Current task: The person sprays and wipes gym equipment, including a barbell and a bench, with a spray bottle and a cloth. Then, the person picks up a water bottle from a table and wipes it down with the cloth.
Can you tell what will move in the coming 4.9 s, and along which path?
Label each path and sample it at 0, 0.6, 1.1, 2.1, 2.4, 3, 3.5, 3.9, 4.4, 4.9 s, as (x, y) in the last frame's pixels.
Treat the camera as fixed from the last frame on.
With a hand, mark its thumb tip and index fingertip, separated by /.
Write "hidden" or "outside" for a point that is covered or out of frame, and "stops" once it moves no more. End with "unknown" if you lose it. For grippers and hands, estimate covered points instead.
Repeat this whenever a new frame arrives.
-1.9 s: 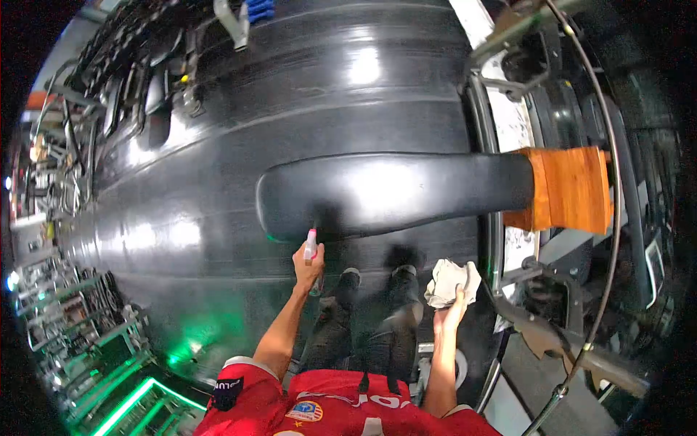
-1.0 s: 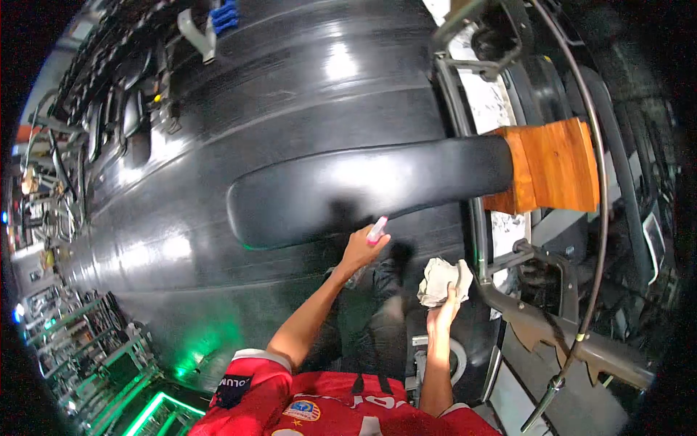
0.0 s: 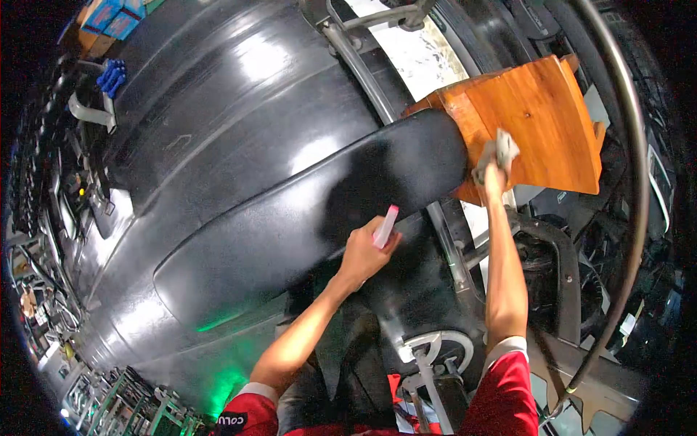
clear spray bottle with pink nozzle: (382, 232) (343, 251) (336, 260) (320, 268) (320, 264) (303, 262) (299, 263) (301, 267) (297, 264) (314, 276)
off-white cleaning cloth: (498, 155) (465, 167) (411, 108) (452, 118) (446, 118) (434, 113) (434, 120) (442, 121) (414, 127) (420, 153)
left hand: (398, 235)/(387, 232) (358, 257)/(352, 253) (351, 265)/(346, 260) (337, 274)/(334, 265) (337, 271)/(334, 262) (320, 268)/(318, 261) (315, 271)/(315, 263) (315, 278)/(315, 270) (313, 272)/(313, 265) (328, 284)/(329, 275)
right hand: (490, 150)/(487, 154) (466, 181)/(471, 161) (426, 120)/(418, 106) (453, 134)/(453, 131) (447, 134)/(443, 120) (430, 127)/(427, 113) (435, 146)/(433, 134) (436, 142)/(435, 128) (423, 144)/(419, 131) (433, 174)/(426, 152)

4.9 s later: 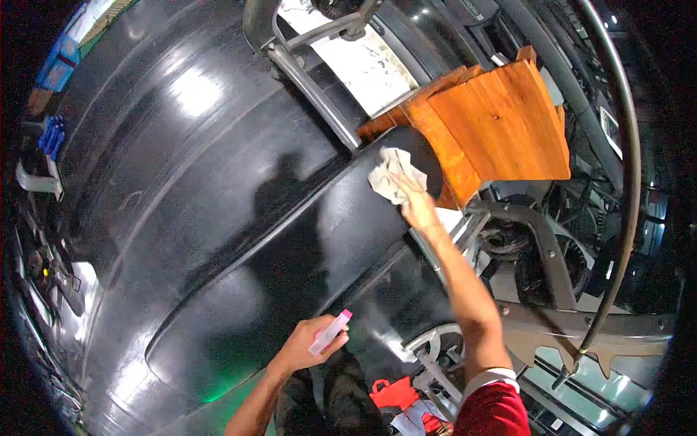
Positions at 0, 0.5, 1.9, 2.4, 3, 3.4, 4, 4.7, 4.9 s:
clear spray bottle with pink nozzle: (329, 334) (331, 339) (332, 355) (333, 352) (322, 353) (319, 349) (301, 350) (301, 358) (303, 359)
off-white cleaning cloth: (395, 175) (418, 183) (418, 192) (378, 192) (396, 154) (358, 143) (335, 179) (359, 200) (363, 204)
left hand: (346, 338)/(344, 329) (349, 346)/(346, 336) (345, 358)/(340, 345) (346, 356)/(341, 341) (332, 356)/(326, 345) (331, 352)/(324, 339) (316, 352)/(310, 339) (322, 359)/(316, 348) (322, 359)/(317, 349)
right hand: (412, 194)/(401, 174) (419, 210)/(419, 187) (414, 222)/(411, 200) (393, 211)/(383, 188) (396, 178)/(391, 160) (351, 162)/(354, 153) (337, 198)/(338, 178) (373, 223)/(361, 204) (370, 228)/(365, 208)

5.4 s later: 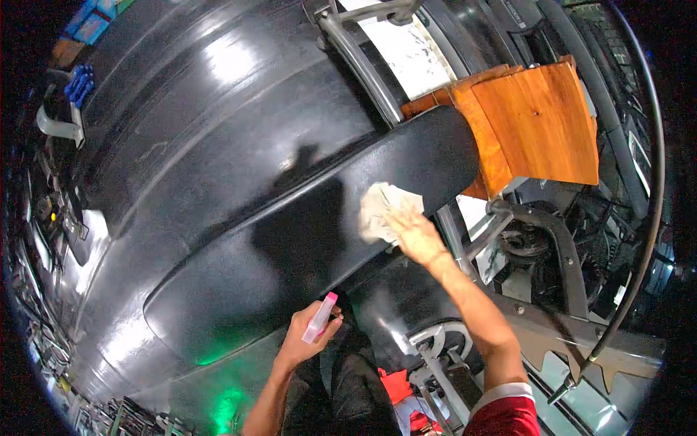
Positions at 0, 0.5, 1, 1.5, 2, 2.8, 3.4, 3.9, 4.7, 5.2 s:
clear spray bottle with pink nozzle: (319, 319) (317, 323) (314, 322) (323, 326) (308, 337) (247, 349) (240, 354) (243, 365) (248, 370) (251, 370)
off-white cleaning cloth: (388, 213) (442, 202) (427, 220) (423, 226) (327, 180) (326, 181) (349, 198) (406, 204) (366, 273) (304, 177)
left hand: (339, 321)/(335, 311) (339, 324)/(335, 313) (337, 322)/(333, 310) (344, 327)/(338, 315) (320, 344)/(317, 334) (256, 359)/(255, 349) (250, 365)/(250, 354) (254, 376)/(256, 358) (260, 378)/(259, 368) (263, 379)/(261, 368)
right hand: (404, 226)/(390, 207) (422, 218)/(427, 215) (418, 222)/(420, 219) (422, 225)/(428, 217) (344, 199)/(334, 178) (328, 204)/(331, 185) (355, 221)/(353, 206) (384, 230)/(393, 215) (364, 266)/(382, 255) (298, 191)/(302, 173)

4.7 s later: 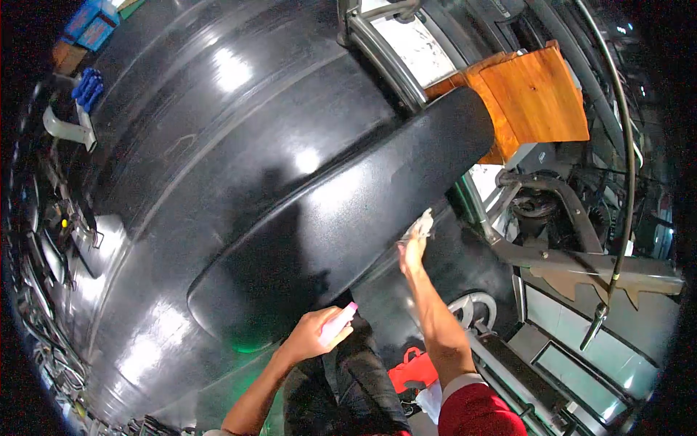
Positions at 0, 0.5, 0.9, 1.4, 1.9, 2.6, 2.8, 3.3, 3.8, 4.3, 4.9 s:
clear spray bottle with pink nozzle: (338, 324) (340, 324) (338, 323) (351, 313) (359, 323) (350, 353) (364, 368) (362, 366) (295, 368) (225, 341) (262, 303)
off-white cleaning cloth: (419, 228) (364, 143) (387, 139) (378, 166) (365, 199) (384, 223) (419, 197) (415, 220) (390, 250) (394, 243) (390, 251)
left hand: (352, 330)/(349, 319) (354, 330)/(350, 319) (351, 330)/(347, 318) (365, 321)/(360, 310) (372, 331)/(368, 323) (366, 356)/(363, 348) (378, 366)/(376, 360) (377, 367)/(376, 360) (307, 376)/(304, 366) (240, 350)/(240, 346) (276, 308)/(271, 303)
right hand: (419, 220)/(430, 211) (360, 155)/(361, 141) (382, 158)/(380, 146) (377, 191)/(377, 177) (385, 213)/(374, 198) (399, 238)/(393, 223) (409, 224)/(414, 210) (402, 231)/(409, 223) (383, 255)/(396, 246) (378, 257)/(394, 250) (375, 265)/(388, 258)

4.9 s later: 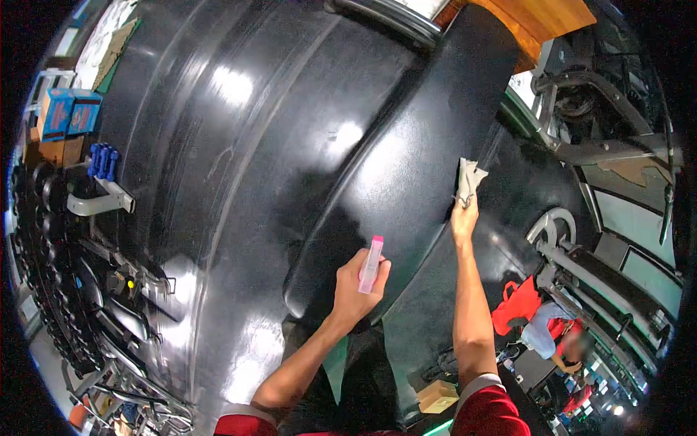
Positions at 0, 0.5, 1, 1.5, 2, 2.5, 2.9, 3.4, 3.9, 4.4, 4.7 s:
clear spray bottle with pink nozzle: (370, 267) (358, 305) (335, 352) (318, 396) (340, 415) (379, 371) (389, 337) (371, 317) (346, 302) (356, 315) (367, 318)
off-white cleaning cloth: (469, 180) (460, 252) (434, 287) (438, 320) (457, 348) (482, 310) (486, 279) (497, 178) (363, 160) (396, 119) (393, 190)
left hand: (387, 267)/(380, 264) (373, 304)/(364, 301) (348, 353)/(337, 354) (331, 396)/(326, 395) (358, 418)/(352, 410) (400, 366)/(392, 358) (408, 328)/(399, 328) (392, 307)/(381, 290) (366, 301)/(363, 296) (371, 316)/(368, 311) (378, 316)/(373, 309)
right hand: (460, 198)/(470, 188) (466, 257)/(470, 251) (441, 292)/(442, 281) (445, 323)/(447, 308) (461, 356)/(467, 342) (487, 316)/(491, 305) (491, 284)/(494, 271) (498, 184)/(510, 172) (392, 160)/(372, 152) (414, 144)/(400, 130) (411, 187)/(399, 179)

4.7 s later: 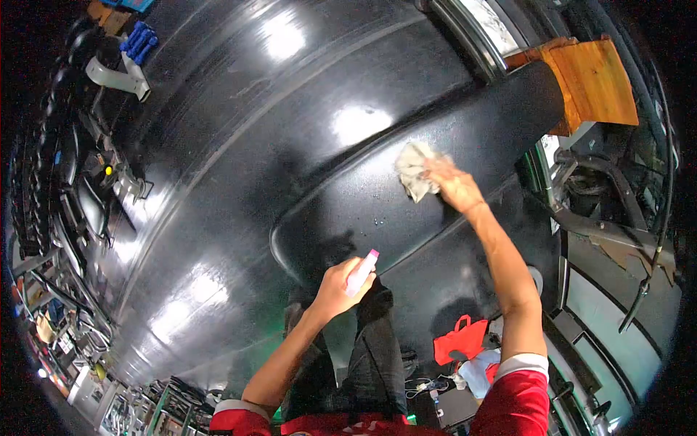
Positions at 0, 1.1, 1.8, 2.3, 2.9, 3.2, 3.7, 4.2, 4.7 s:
clear spray bottle with pink nozzle: (360, 274) (350, 283) (311, 271) (271, 257) (203, 282) (204, 292) (217, 300) (255, 305) (296, 305)
off-white cleaning cloth: (421, 170) (439, 210) (480, 206) (378, 283) (280, 257) (253, 224) (272, 225) (424, 112) (358, 190)
left hand: (373, 275)/(371, 267) (364, 286)/(364, 279) (330, 272)/(331, 267) (292, 255)/(291, 248) (213, 271)/(214, 264) (214, 283)/(211, 274) (227, 291)/(225, 284) (271, 298)/(268, 291) (314, 304)/(314, 297)
right hand: (439, 174)/(431, 162) (444, 222)/(448, 206) (474, 202)/(482, 200) (366, 282)/(384, 282) (288, 266)/(284, 254) (258, 238)/(252, 223) (276, 232)/(276, 224) (437, 128)/(430, 114) (385, 204)/(368, 191)

